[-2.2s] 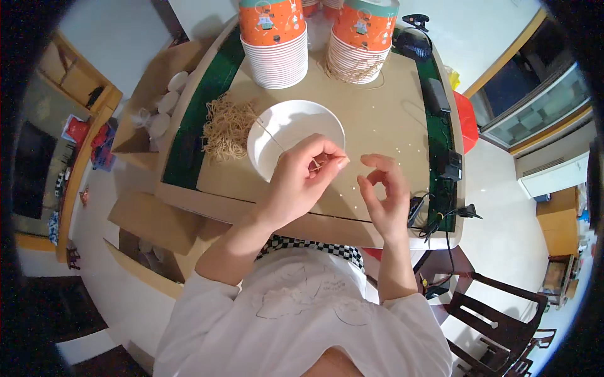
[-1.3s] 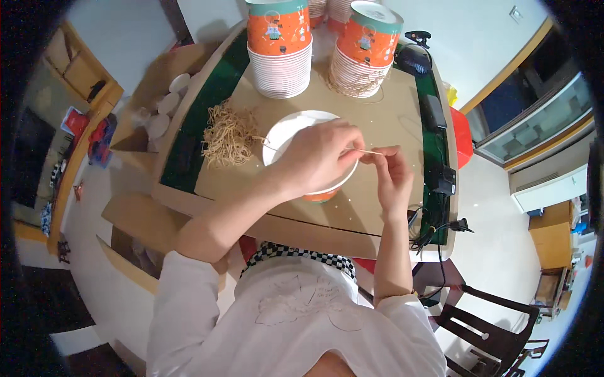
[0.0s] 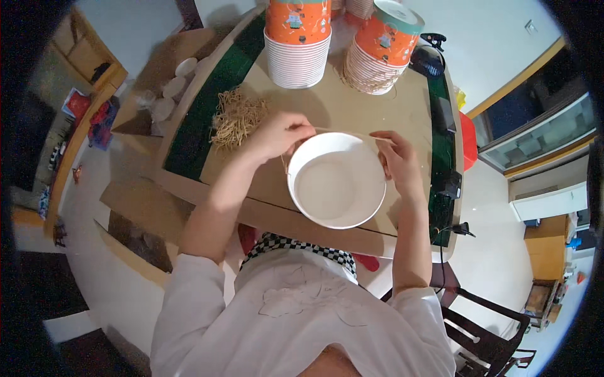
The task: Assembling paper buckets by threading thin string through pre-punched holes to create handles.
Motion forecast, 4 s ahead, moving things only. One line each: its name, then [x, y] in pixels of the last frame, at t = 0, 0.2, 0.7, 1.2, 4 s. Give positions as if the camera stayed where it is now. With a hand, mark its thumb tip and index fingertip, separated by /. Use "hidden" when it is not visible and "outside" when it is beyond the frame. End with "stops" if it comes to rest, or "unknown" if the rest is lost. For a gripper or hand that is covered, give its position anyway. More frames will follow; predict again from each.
orange paper bucket: [337, 180] [342, 180] [347, 185] outside [365, 32]
orange paper bucket: [298, 19] [298, 19] [298, 19] [298, 19] [491, 16]
left hand: [310, 134]/[311, 136] [310, 150]/[317, 149] [309, 155]/[316, 163] [328, 155]/[334, 146] [246, 203]/[246, 195]
right hand: [379, 143]/[371, 140] [374, 170]/[368, 156] [379, 168]/[360, 161] outside [564, 84]/[568, 78]

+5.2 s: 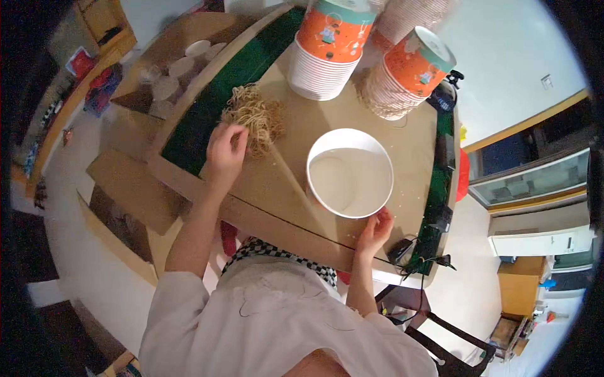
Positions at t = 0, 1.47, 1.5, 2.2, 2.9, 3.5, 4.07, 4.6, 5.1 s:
orange paper bucket: [349, 173] [349, 171] [349, 171] [349, 171] [349, 171] [349, 171] [353, 170] [351, 170] [338, 167]
thin tan string: hidden [220, 39] [225, 45] [293, 247] [325, 244] [350, 219] [371, 197] [371, 189] [320, 207]
left hand: [248, 132]/[244, 133] outside outside [293, 247]/[292, 245] [320, 240]/[320, 239] [368, 196]/[370, 191] [365, 193]/[370, 186] [366, 188]/[365, 185] [362, 184]/[359, 189]
right hand: [374, 214]/[381, 208] [243, 82]/[245, 78] [248, 86]/[249, 84] [298, 254]/[297, 239] [329, 249]/[343, 232] [377, 217]/[375, 215] [372, 202]/[374, 200] [372, 213]/[376, 208] [375, 206]/[375, 196]

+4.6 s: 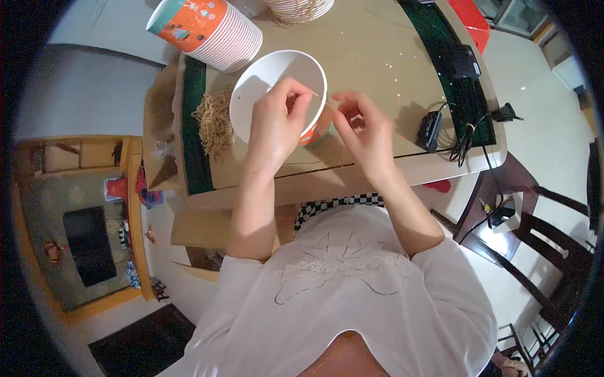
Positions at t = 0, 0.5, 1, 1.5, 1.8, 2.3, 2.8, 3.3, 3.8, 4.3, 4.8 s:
orange paper bucket: [281, 96] [277, 102] [269, 104] [269, 102] [270, 102] [269, 103] [271, 93] [259, 110] stops
thin tan string: [316, 94] [291, 148] [320, 115] [314, 95] [308, 100] [309, 108] [315, 92] [289, 122] [303, 113] [282, 126] [295, 115]
left hand: [308, 98]/[306, 96] [310, 96]/[317, 102] [317, 121]/[314, 116] [310, 118]/[313, 113] [309, 117]/[305, 114] [310, 117]/[306, 118] [292, 114]/[297, 103] [272, 117]/[278, 104] [292, 123]/[291, 121] [287, 110]/[294, 114] [288, 119]/[292, 111]
right hand: [333, 116]/[334, 108] [307, 111]/[299, 102] [314, 97]/[315, 97] [313, 95]/[313, 97] [315, 102]/[314, 102] [316, 106]/[314, 103] [314, 94]/[313, 94] [311, 100]/[307, 100] [308, 104]/[306, 103] [306, 115]/[302, 107] [301, 118]/[299, 115]

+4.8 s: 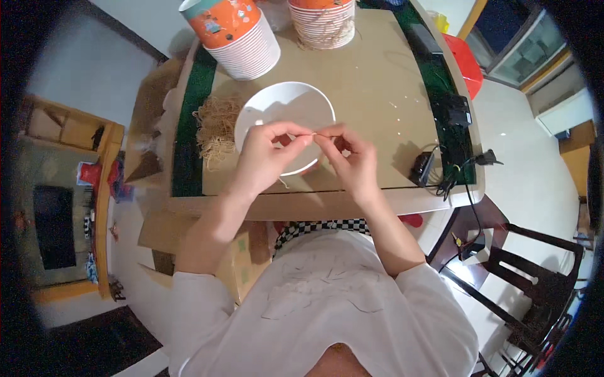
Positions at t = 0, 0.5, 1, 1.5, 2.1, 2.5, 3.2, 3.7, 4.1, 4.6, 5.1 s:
orange paper bucket: [285, 123] [285, 123] [285, 123] [285, 123] [285, 123] [285, 123] [301, 113] [315, 114] [319, 113] [319, 113] [323, 129]
thin tan string: [313, 135] [314, 136] [314, 131] [313, 130] [306, 130] [311, 140] [286, 164] [295, 154] [285, 155] [303, 183] [346, 158]
left hand: [307, 137]/[310, 131] [305, 132]/[306, 127] [306, 131]/[307, 126] [308, 129]/[308, 124] [297, 122]/[297, 120] [299, 142]/[296, 138] [264, 181]/[260, 173] [296, 164]/[296, 159] [281, 158]/[287, 158] [299, 185]/[316, 172] [301, 179]/[304, 169]
right hand: [319, 139]/[317, 135] [317, 141]/[322, 133] [316, 140]/[317, 134] [315, 138]/[317, 135] [312, 143]/[316, 136] [320, 144]/[320, 137] [329, 159]/[319, 154] [312, 162]/[306, 153] outside [304, 224]/[293, 208] [428, 180]/[415, 183]

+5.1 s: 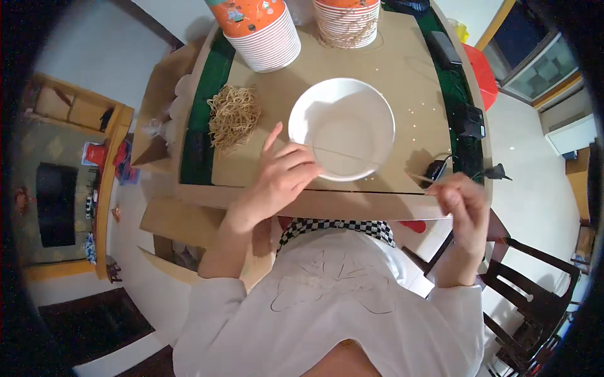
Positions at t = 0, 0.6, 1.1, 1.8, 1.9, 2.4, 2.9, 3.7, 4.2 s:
orange paper bucket: [342, 129] [304, 134] [365, 116] [290, 98] [282, 116] [167, 92] [188, 101] [233, 107] [311, 118]
thin tan string: [363, 160] [367, 137] [388, 93] [309, 159] [308, 168] [167, 175] [197, 177] [230, 188] [312, 142]
left hand: [316, 177]/[320, 168] [251, 148]/[260, 148] [317, 122]/[320, 116] [295, 144]/[307, 128] [280, 158]/[287, 144] [153, 159]/[145, 143] [167, 169]/[160, 155] [224, 176]/[230, 161] [321, 163]/[327, 156]
right hand: [442, 189]/[429, 191] [481, 173]/[474, 178] [446, 229]/[440, 210] [315, 257]/[310, 247] [333, 235]/[323, 215] [288, 178]/[280, 155] [351, 132]/[352, 109] [339, 121]/[341, 102] [355, 170]/[358, 161]

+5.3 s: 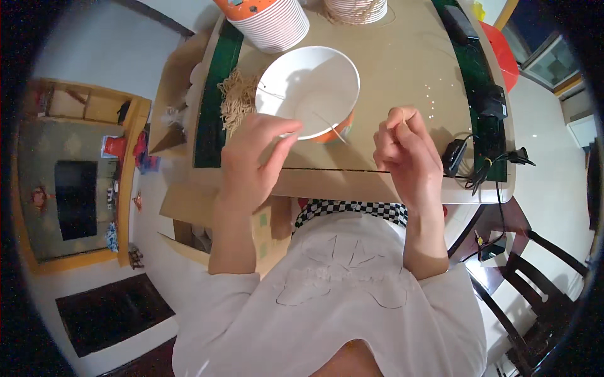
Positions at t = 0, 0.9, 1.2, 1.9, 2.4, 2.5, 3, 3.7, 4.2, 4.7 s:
thin tan string: [332, 129] [332, 135] [347, 166] [370, 146] [338, 144] [337, 145] [353, 106] [342, 96] [330, 137] [348, 125]
left hand: [291, 137]/[295, 123] [281, 169]/[283, 161] [324, 142]/[332, 101] [362, 151]/[363, 140] [342, 122]/[341, 119] [341, 113]/[339, 109] [341, 106]/[344, 97] [340, 97]/[338, 95] [311, 141]/[307, 130] [340, 129]/[337, 111]
right hand: [402, 122]/[387, 123] [390, 157]/[385, 144] [377, 145]/[389, 95] [391, 139]/[384, 102] [359, 129]/[360, 126] [361, 123]/[362, 122] [361, 109]/[364, 108] [353, 100]/[352, 91] [351, 107]/[349, 101] [346, 116]/[345, 110]

